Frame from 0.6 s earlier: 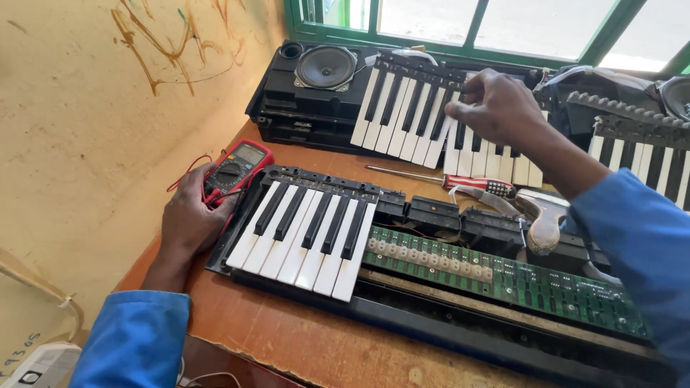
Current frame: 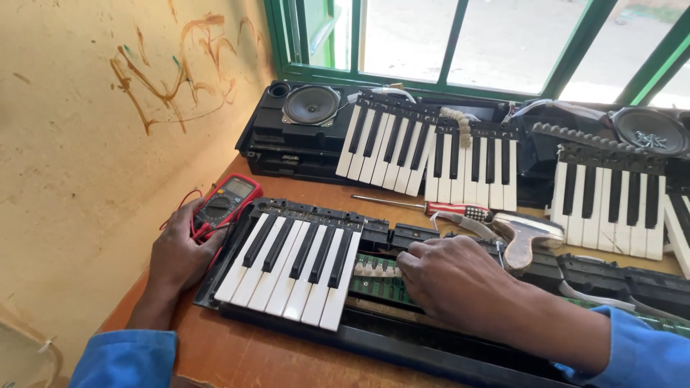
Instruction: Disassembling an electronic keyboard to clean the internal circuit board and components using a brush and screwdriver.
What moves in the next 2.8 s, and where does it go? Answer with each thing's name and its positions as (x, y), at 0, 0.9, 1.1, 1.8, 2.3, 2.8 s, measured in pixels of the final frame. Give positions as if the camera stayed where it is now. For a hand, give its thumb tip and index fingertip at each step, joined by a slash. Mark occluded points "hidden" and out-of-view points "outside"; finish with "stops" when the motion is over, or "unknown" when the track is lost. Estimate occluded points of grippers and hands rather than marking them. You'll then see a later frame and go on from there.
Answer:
translucent rubber contact strip: (386, 271) (376, 86) (386, 89) (457, 118) stops
left hand: (230, 230)/(204, 201) (225, 230)/(203, 200) (225, 231)/(203, 200) (227, 234)/(203, 202) (213, 209)/(200, 190) (331, 210)/(324, 216)
right hand: (404, 278)/(419, 283) (370, 74)/(391, 93) (382, 64)/(399, 85) (423, 219)/(422, 214) (448, 215)/(444, 210) (448, 223)/(446, 206)

